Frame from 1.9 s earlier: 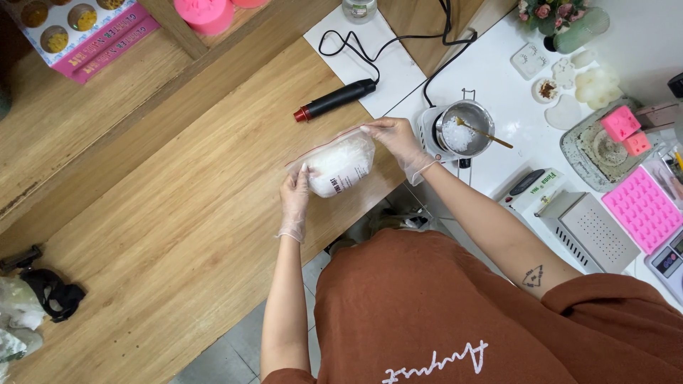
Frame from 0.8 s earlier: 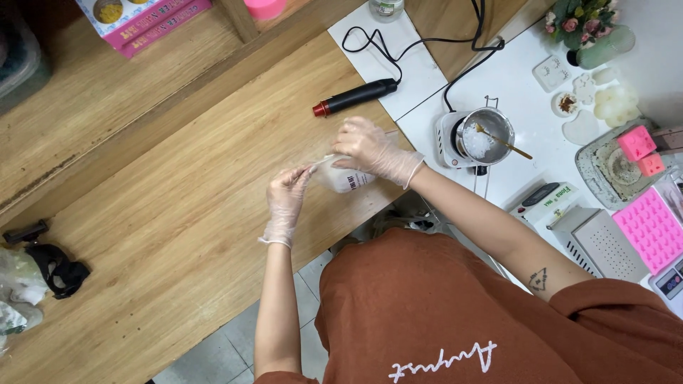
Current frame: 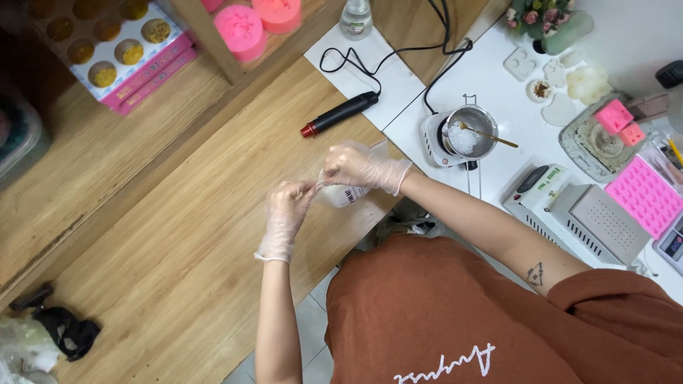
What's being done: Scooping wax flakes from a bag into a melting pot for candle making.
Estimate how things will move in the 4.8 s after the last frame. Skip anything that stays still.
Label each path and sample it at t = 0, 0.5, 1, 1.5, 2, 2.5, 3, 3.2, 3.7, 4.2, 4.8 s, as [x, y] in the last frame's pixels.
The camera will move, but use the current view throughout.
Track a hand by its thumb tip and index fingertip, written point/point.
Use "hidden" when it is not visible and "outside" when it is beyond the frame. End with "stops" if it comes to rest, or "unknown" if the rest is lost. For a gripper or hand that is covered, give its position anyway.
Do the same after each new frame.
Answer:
clear zip bag of white wax flakes: [345, 189] [346, 187] [345, 185] [353, 180] [349, 182] [352, 181] [356, 182] [357, 182] [353, 186] [349, 187] [339, 187]
left hand: [318, 191]/[314, 186] [321, 188]/[317, 184] [320, 186]/[318, 186] [329, 177]/[327, 178] [341, 172]/[338, 175] [343, 173]/[338, 178] [350, 169]/[351, 164] [352, 169]/[349, 170] [343, 179]/[338, 181] [338, 185]/[328, 187] [306, 200]/[301, 200]
right hand: [325, 186]/[329, 180] [330, 177]/[336, 176] [342, 172]/[346, 171] [355, 166]/[359, 162] [351, 170]/[352, 161] [370, 164]/[365, 160] [368, 160]/[358, 158] [365, 163]/[367, 160] [358, 174]/[360, 165] [352, 178]/[352, 170] [351, 178]/[352, 173]

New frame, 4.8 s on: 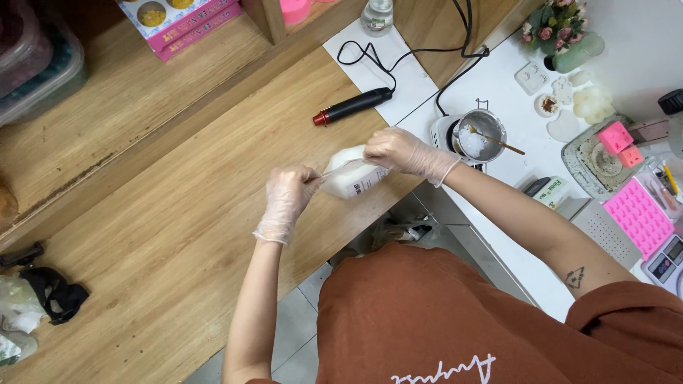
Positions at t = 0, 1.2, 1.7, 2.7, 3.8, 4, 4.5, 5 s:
left hand: [321, 182]/[316, 181] [321, 187]/[316, 183] [321, 183]/[316, 182] [335, 176]/[331, 177] [350, 168]/[352, 161] [348, 167]/[353, 162] [347, 174]/[337, 167] [343, 182]/[338, 166]
right hand: [367, 165]/[369, 160] [345, 174]/[348, 168] [344, 172]/[346, 168] [350, 172]/[356, 164] [366, 168]/[364, 162] [369, 167]/[363, 162] [378, 163]/[377, 143] [381, 158]/[376, 148]

